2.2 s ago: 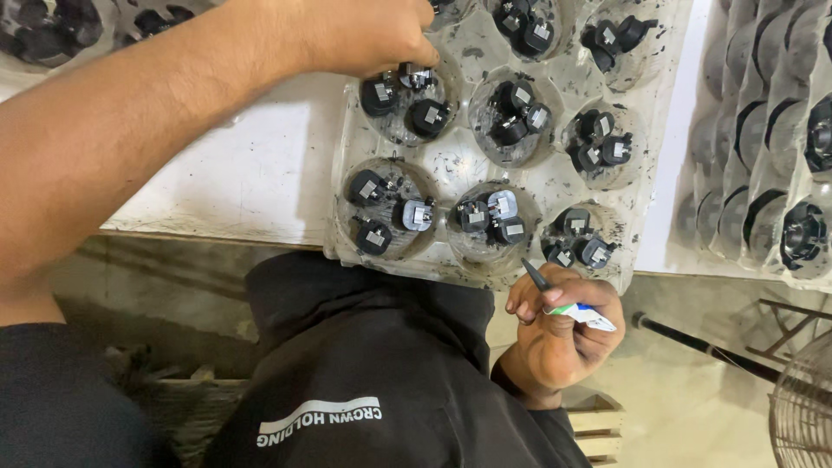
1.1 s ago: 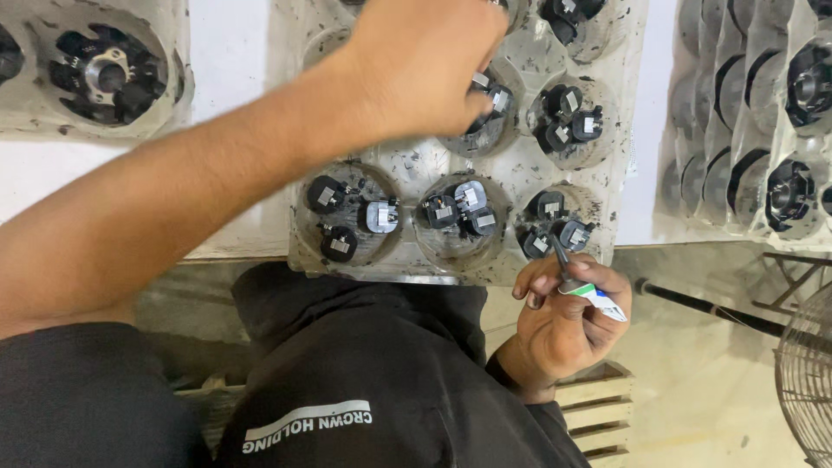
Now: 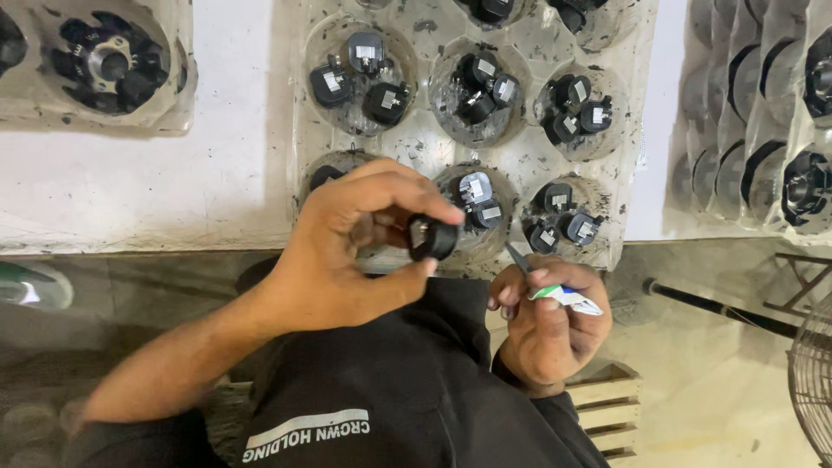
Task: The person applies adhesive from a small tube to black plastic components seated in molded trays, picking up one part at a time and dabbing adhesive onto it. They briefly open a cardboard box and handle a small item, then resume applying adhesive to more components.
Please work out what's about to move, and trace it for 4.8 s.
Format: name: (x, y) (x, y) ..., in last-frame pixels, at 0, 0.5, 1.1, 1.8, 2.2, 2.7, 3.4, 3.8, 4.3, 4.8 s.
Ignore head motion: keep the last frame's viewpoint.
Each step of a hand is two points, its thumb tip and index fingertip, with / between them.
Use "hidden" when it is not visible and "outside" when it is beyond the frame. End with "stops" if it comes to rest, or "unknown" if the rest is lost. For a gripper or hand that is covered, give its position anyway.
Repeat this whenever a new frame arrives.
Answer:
small adhesive tube with black nozzle: (553, 292) (505, 313) (499, 313) (505, 325) (511, 334) (559, 330) (535, 331) (533, 337) (564, 320) (643, 317)
black plastic coil component: (433, 238) (426, 245) (431, 246) (436, 249) (442, 252) (454, 277) (460, 287) (456, 284) (440, 270) (446, 226)
left hand: (434, 271)/(448, 226) (439, 266)/(441, 212) (437, 272)/(443, 219) (443, 278)/(446, 227) (450, 282)/(453, 229) (452, 303)/(472, 248) (454, 308)/(475, 266) (451, 303)/(474, 263) (446, 285)/(458, 236) (458, 247)/(431, 217)
right hand: (553, 299)/(543, 277) (499, 318)/(485, 299) (490, 326)/(480, 300) (492, 320)/(485, 309) (496, 328)/(489, 316) (553, 331)/(545, 305) (518, 323)/(514, 316) (520, 329)/(511, 322) (554, 321)/(544, 303) (634, 324)/(641, 294)

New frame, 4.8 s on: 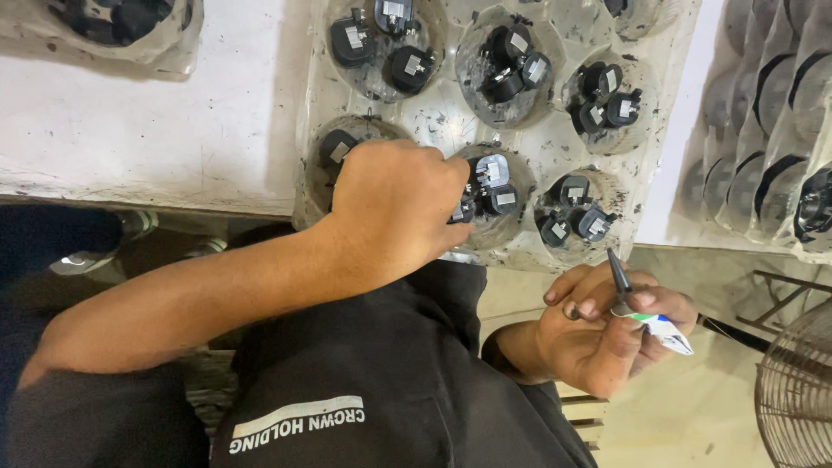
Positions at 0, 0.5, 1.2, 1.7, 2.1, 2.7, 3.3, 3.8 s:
small adhesive tube with black nozzle: (649, 320) (630, 312) (601, 295) (536, 309) (527, 311) (530, 308) (530, 317) (527, 318)
black plastic coil component: (491, 170) (491, 170) (507, 152) (463, 226) (461, 227) (467, 241) stops
left hand: (466, 232)/(442, 198) (456, 186)/(476, 166) (472, 170)/(521, 137) (470, 260)/(476, 191) (454, 251)/(472, 195) (469, 269)/(481, 208) (467, 268)/(478, 204) (466, 270)/(478, 212)
right hand: (640, 326)/(649, 297) (628, 321)/(630, 293) (592, 296)/(602, 276) (526, 311)/(523, 287) (515, 312)/(515, 289) (512, 311)/(518, 290) (515, 322)/(524, 295) (512, 316)/(525, 297)

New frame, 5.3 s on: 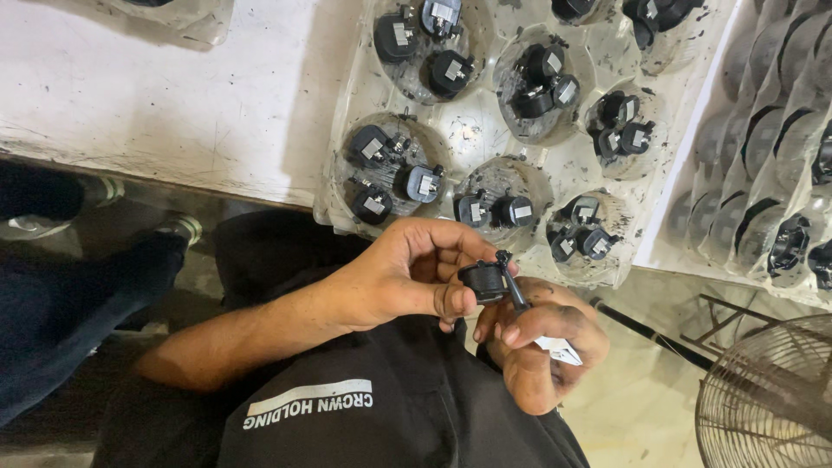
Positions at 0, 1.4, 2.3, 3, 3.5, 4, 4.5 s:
small adhesive tube with black nozzle: (546, 342) (631, 354) (623, 332) (652, 319) (630, 317) (584, 313) (570, 312)
black plastic coil component: (484, 279) hidden hidden (506, 176) stops
black plastic coil component: (516, 211) (516, 211) hidden (474, 217) (472, 233) (526, 246) (521, 242)
left hand: (470, 298)/(493, 262) (484, 174)/(478, 170) (509, 218)/(508, 213) (454, 245)/(458, 192) (454, 263)/(455, 208) (516, 272)/(535, 202) (497, 248)/(525, 209)
right hand: (530, 334)/(517, 332) (619, 356)/(617, 342) (655, 366)/(618, 310) (650, 332)/(676, 321) (631, 330)/(654, 312) (588, 317)/(602, 292) (570, 314)/(571, 294)

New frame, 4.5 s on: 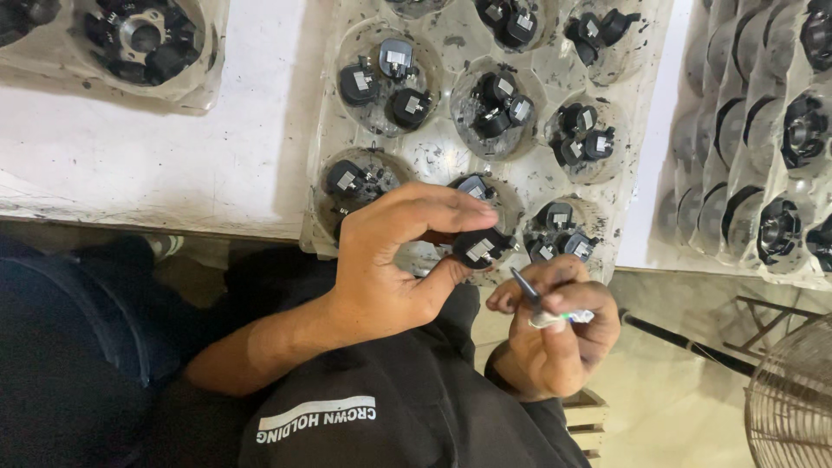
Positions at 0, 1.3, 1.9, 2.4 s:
small adhesive tube with black nozzle: (553, 315) (549, 346) (543, 348) (580, 345)
black plastic coil component: (480, 248) (494, 263) (493, 258) (500, 292)
left hand: (471, 259)/(484, 218) (496, 287)/(507, 233) (492, 287)/(499, 237) (485, 322)/(511, 266)
right hand: (552, 317)/(552, 297) (535, 345)/(525, 342) (534, 355)/(520, 339) (567, 346)/(557, 337)

